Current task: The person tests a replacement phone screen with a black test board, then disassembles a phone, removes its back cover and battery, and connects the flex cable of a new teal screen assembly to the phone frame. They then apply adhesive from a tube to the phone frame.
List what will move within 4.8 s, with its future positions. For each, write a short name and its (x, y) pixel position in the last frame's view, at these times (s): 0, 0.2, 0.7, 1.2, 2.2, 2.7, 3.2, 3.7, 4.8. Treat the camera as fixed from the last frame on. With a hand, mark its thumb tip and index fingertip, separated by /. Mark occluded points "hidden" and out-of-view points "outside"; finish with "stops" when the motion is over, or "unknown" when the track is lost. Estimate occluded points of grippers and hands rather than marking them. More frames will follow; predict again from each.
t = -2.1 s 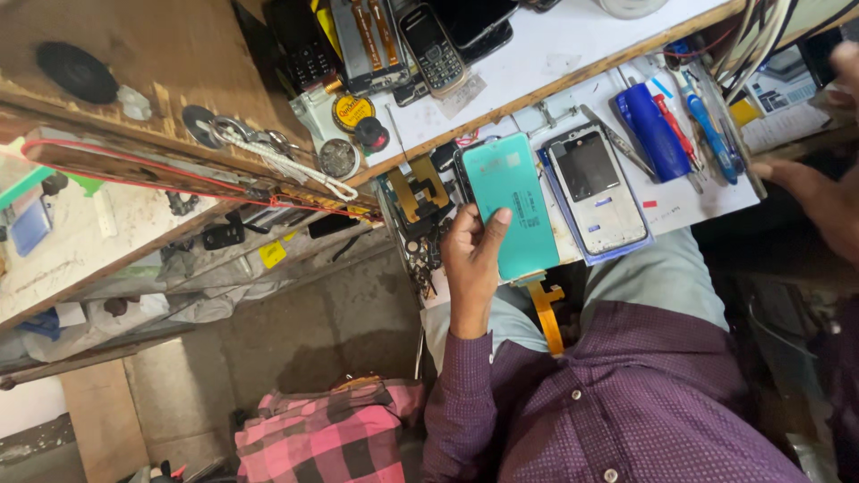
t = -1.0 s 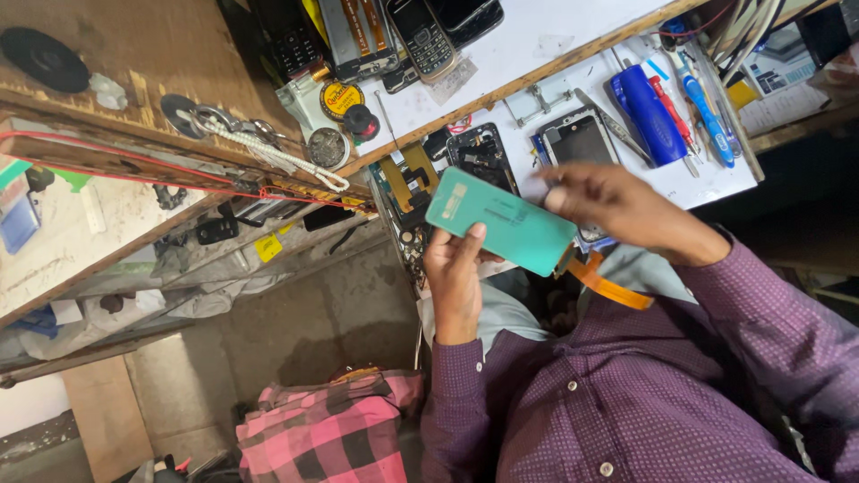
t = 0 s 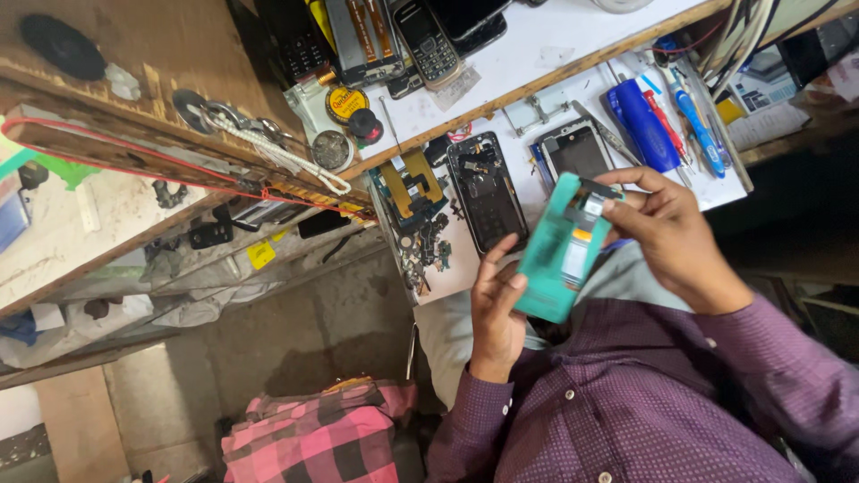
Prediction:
teal phone screen assembly with orange flex cable: (564, 247) (616, 283) (605, 300) (609, 307) stops
thin metal spudger: (658, 131) (658, 131) (658, 131) (658, 131) (658, 131) (658, 131) (658, 131) (658, 131) (657, 112)
left hand: (522, 278)/(516, 239) (574, 281)/(560, 234) (589, 249)/(582, 230) (592, 247)/(594, 245) (596, 250)/(600, 245) (593, 252)/(597, 251) stops
right hand: (605, 206)/(596, 184) (627, 228)/(612, 214) (611, 235)/(599, 234) (617, 245)/(604, 241) (617, 247)/(607, 243) (648, 226)/(647, 222) (683, 176)/(696, 179) (701, 183)/(702, 172) (683, 147)/(688, 136)

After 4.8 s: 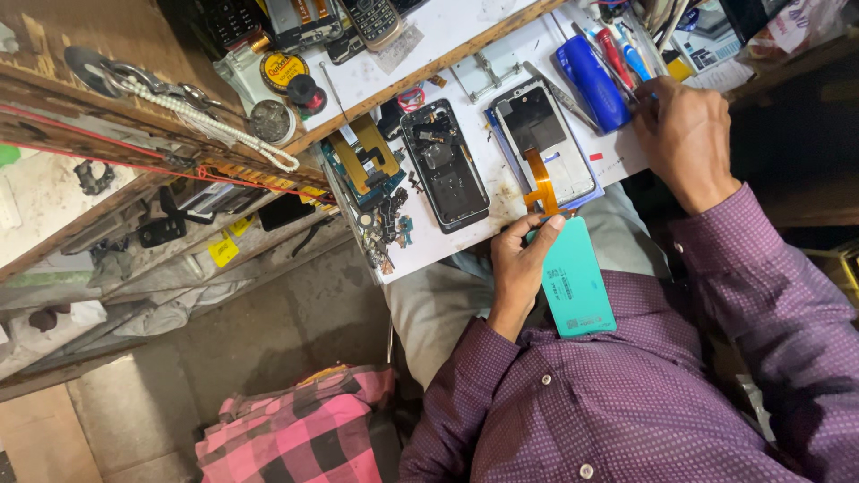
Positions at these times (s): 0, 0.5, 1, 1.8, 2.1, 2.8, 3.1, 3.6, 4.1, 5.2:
thin metal spudger: (607, 68) (629, 63) (677, 119) (665, 216) (659, 217) (653, 213) stops
right hand: (637, 107)/(640, 96) (661, 103)/(660, 102) (659, 182)/(659, 180) (600, 213)/(595, 209) (594, 217)/(591, 211) stops

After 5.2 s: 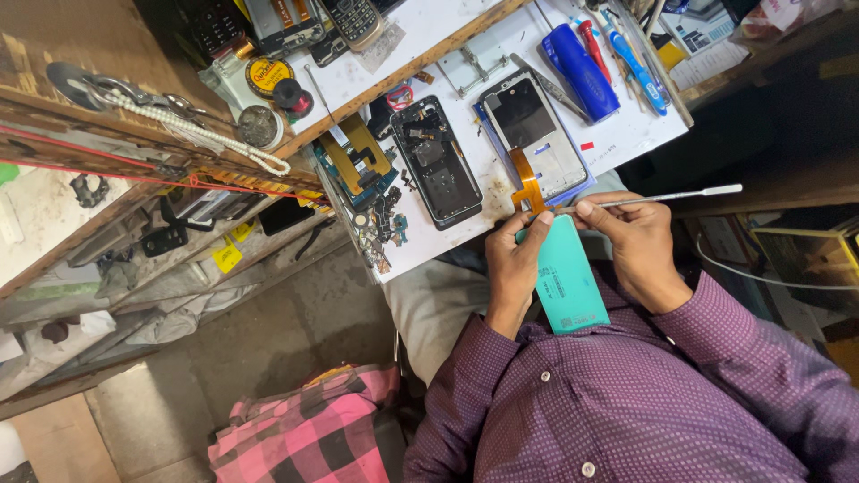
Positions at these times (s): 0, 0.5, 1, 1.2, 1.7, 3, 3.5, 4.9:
thin metal spudger: (647, 199) (648, 200) (644, 200) (644, 198) (643, 199) (639, 203) (640, 212) (625, 250)
right hand: (585, 207)/(582, 201) (586, 206)/(582, 201) (583, 208)/(580, 202) (584, 207)/(580, 201) (582, 207)/(578, 202) (579, 212)/(574, 208) (576, 220)/(573, 212) (571, 236)/(572, 221)

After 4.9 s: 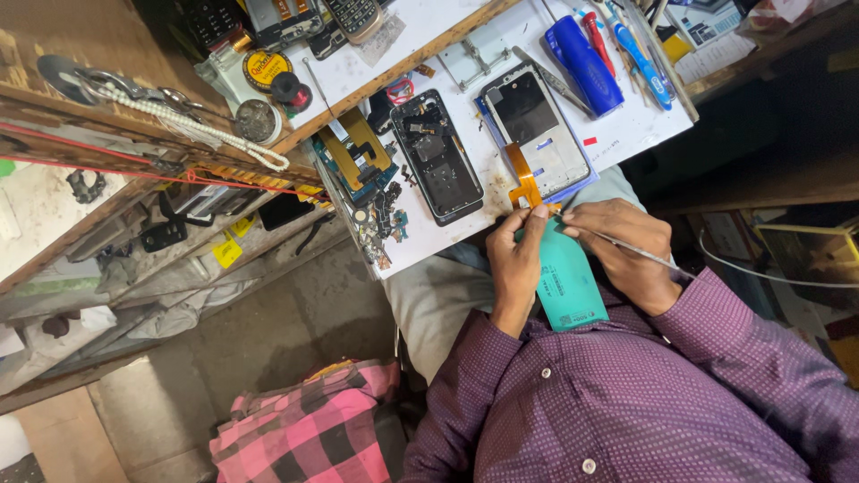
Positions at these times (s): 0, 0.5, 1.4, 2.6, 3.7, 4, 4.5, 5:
teal phone screen assembly with orange flex cable: (566, 271) (566, 271) (567, 271) (567, 272) (544, 212) (539, 190) (583, 150) (560, 154)
thin metal spudger: (628, 247) (645, 82) (612, 102) stops
left hand: (542, 208)/(549, 212) (540, 210)/(550, 211) (541, 219)/(551, 213) (556, 226)/(552, 209) (487, 186)/(484, 160) (475, 178)/(470, 154) (501, 213)/(498, 179) (544, 193)/(513, 124)
right hand: (573, 232)/(574, 218) (635, 130)/(643, 106) (569, 218)/(563, 205) (561, 233)/(563, 217) (645, 169)/(632, 150) (583, 201)/(583, 179) (627, 138)/(628, 109) (551, 113)/(548, 58)

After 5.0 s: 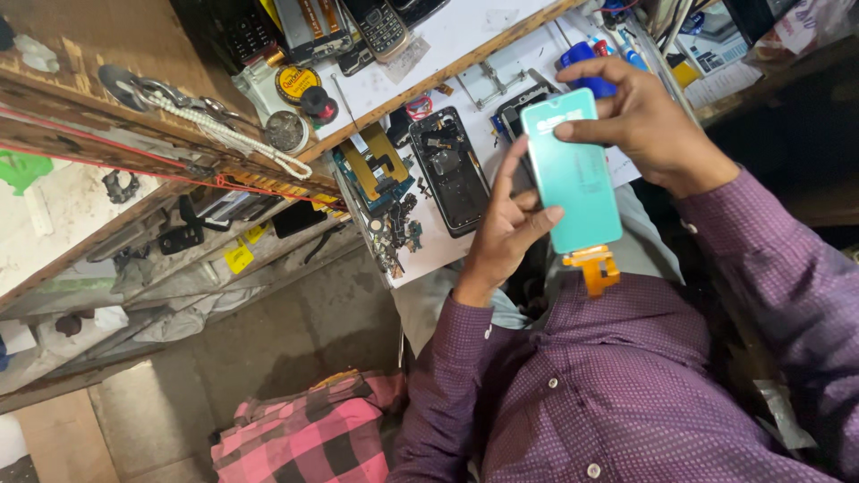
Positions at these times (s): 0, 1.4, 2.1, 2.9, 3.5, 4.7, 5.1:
teal phone screen assembly with orange flex cable: (572, 172) (519, 182) (531, 192) (535, 199) stops
left hand: (556, 208)/(526, 142) (528, 208)/(504, 166) (536, 218)/(544, 191) (540, 226)/(550, 197) (542, 227)/(551, 200) (543, 230)/(550, 200) (555, 252)/(551, 195)
right hand: (564, 132)/(561, 80) (574, 253)/(561, 243) (553, 237)/(546, 224) (559, 235)/(548, 223) stops

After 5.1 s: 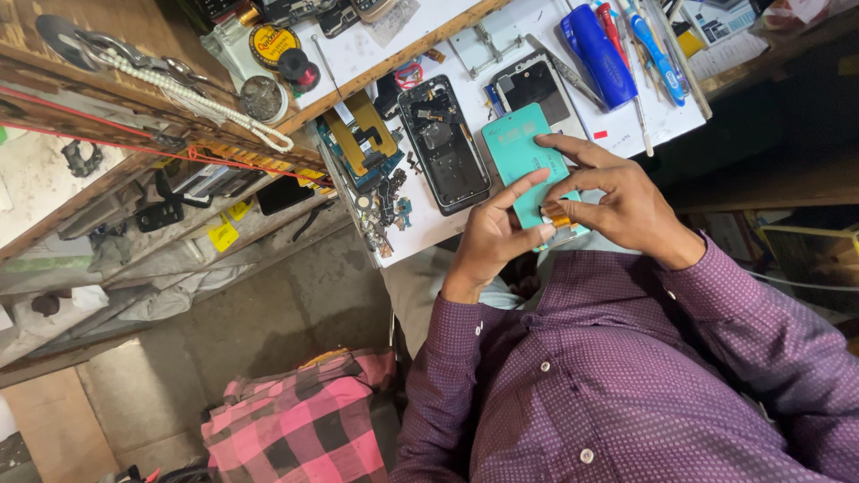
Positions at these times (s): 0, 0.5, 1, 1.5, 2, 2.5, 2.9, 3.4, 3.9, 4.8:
teal phone screen assembly with orange flex cable: (532, 174) (533, 172) (526, 165) (512, 153) (514, 151) (510, 148) (511, 150) (515, 151) (512, 152) (434, 157)
left hand: (548, 232)/(545, 172) (562, 234)/(550, 170) (554, 226)/(541, 164) (538, 215)/(522, 154) (537, 207)/(524, 154) (531, 198)/(521, 151) (531, 199)/(522, 155) (535, 203)/(528, 157) (530, 205)/(516, 157) (454, 189)/(425, 158)
right hand: (555, 212)/(547, 201) (556, 210)/(547, 200) (565, 194)/(554, 162) (549, 224)/(555, 148) (549, 215)/(549, 151) (548, 207)/(546, 149) (550, 199)/(551, 154) (552, 196)/(553, 194) (548, 209)/(545, 173) (558, 153)/(583, 102)

